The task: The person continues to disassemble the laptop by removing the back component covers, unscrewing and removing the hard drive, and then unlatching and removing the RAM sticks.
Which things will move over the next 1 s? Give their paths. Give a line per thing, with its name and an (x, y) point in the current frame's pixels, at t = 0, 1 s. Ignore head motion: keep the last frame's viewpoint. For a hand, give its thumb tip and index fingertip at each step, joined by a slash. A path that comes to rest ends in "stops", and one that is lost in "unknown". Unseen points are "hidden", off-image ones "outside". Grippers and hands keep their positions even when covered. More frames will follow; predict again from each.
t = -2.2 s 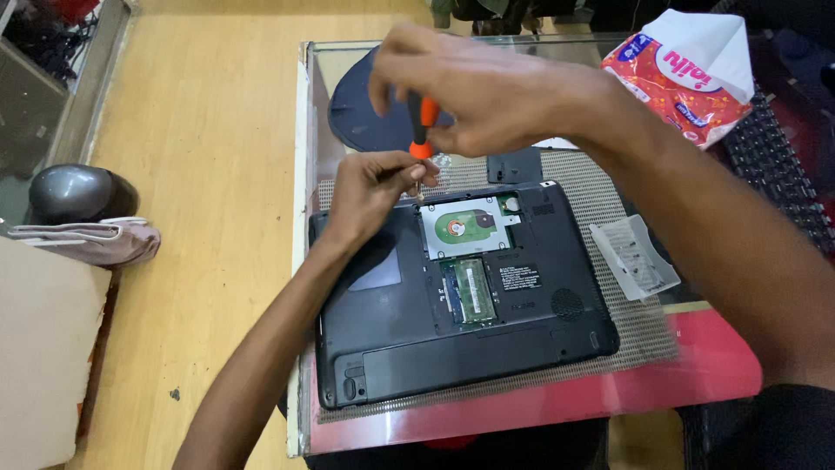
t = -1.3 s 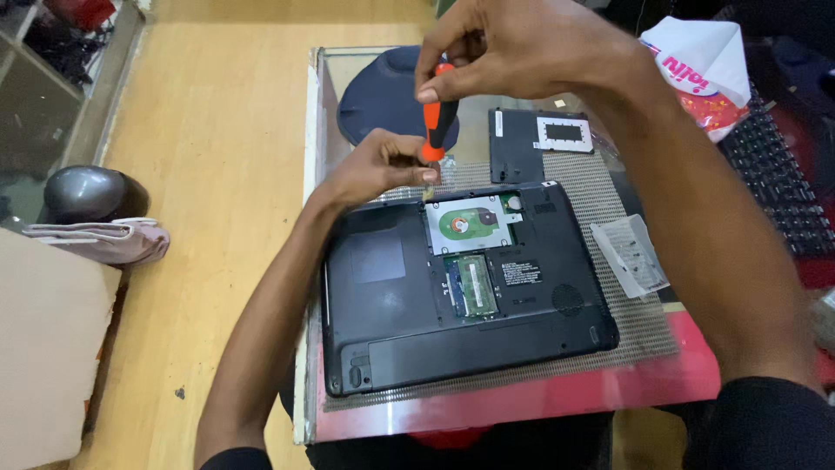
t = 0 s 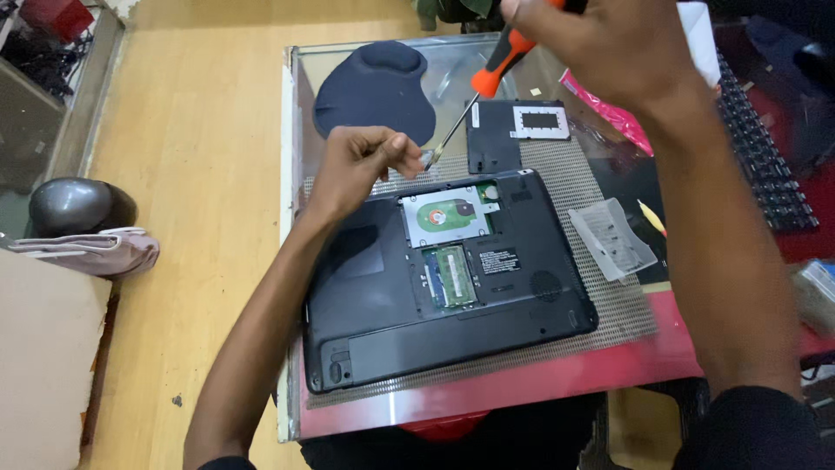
orange and black screwdriver: (488, 80) (738, 251)
left hand: (410, 144)/(421, 163) (616, 258)/(617, 232)
right hand: (507, 21)/(556, 28) (775, 286)/(801, 313)

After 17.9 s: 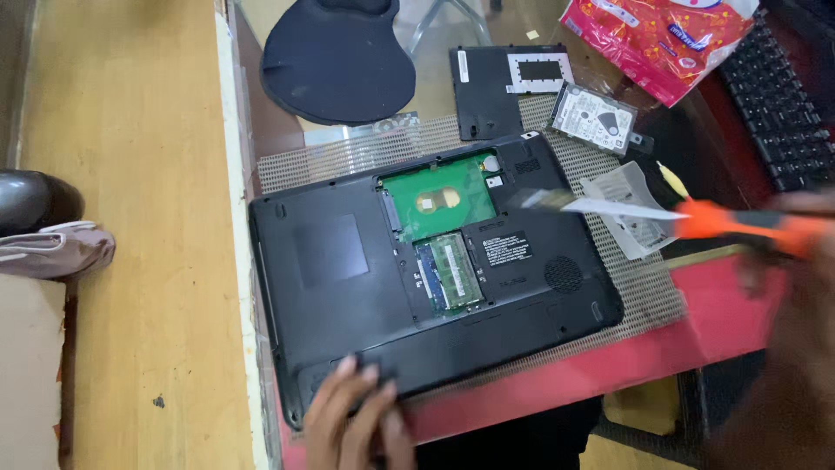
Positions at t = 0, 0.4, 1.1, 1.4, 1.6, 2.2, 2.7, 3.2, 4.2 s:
orange and black screwdriver: (705, 219) (560, 208) (484, 222) (450, 242) (418, 205) (397, 226) (403, 230) (401, 200) (536, 164)
left hand: (387, 414)/(392, 393) (401, 378)/(397, 340) (401, 377)/(398, 331) (401, 377)/(399, 333) (401, 377)/(399, 333) (319, 299)/(337, 269) (416, 242)/(412, 240) (440, 250)/(423, 250) (443, 263)/(443, 277)
right hand: (822, 248)/(782, 215) (630, 186)/(622, 179) (535, 204)/(526, 194) (509, 245)/(475, 250) (400, 269)/(452, 207) (362, 227)/(395, 193) (458, 196)/(404, 247) (422, 222)/(341, 102) (574, 117)/(562, 100)

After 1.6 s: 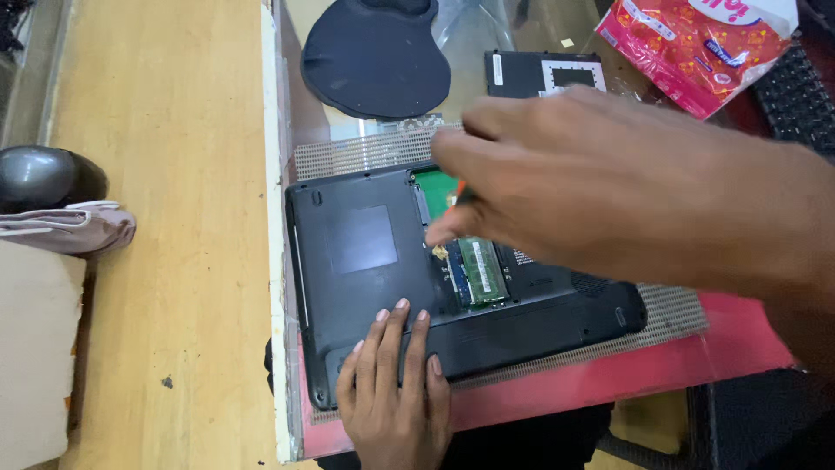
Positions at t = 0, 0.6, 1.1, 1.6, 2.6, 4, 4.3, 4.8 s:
orange and black screwdriver: (463, 195) (444, 213) (449, 216) (451, 187) (593, 156) (726, 286) (696, 312) (672, 301)
left hand: (429, 363)/(427, 320) (359, 280)/(376, 252) (453, 232)/(449, 230) (478, 241)/(461, 239) (478, 254)/(475, 269) (452, 225)/(461, 191) (424, 237)/(468, 214) (419, 207)/(441, 197)
right hand: (442, 255)/(495, 198) (412, 210)/(443, 180) (516, 182)/(463, 226) (477, 206)/(418, 85) (634, 113)/(624, 97) (702, 302)/(757, 346) (687, 332)/(751, 366) (674, 324)/(695, 342)

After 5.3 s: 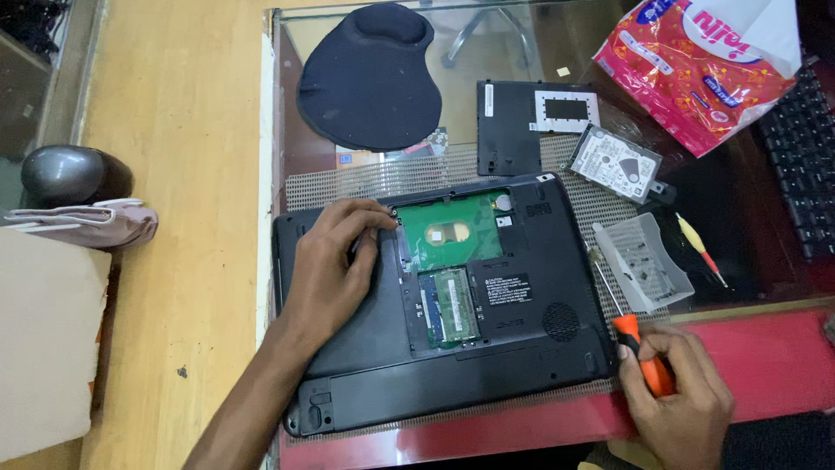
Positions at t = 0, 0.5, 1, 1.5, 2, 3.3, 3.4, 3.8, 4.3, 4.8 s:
orange and black screwdriver: (628, 328) (627, 327) (629, 328) (629, 329) (630, 327) (643, 325) (647, 322) (633, 324) (637, 317) (642, 319)
left hand: (368, 239)/(395, 234) (358, 229)/(373, 218) (393, 244)/(381, 203) (446, 204)/(451, 195) (428, 207)/(451, 197) (447, 204)/(435, 200) (445, 206)/(435, 200) (443, 209)/(437, 196) stops
right hand: (632, 352)/(643, 368) (637, 343)/(648, 357) (638, 343)/(645, 357) (631, 342)/(646, 352) (633, 339)/(649, 349) (640, 344)/(656, 317) (645, 343)/(658, 314) (632, 344)/(641, 316) (632, 333)/(647, 320) (653, 347)/(660, 336)

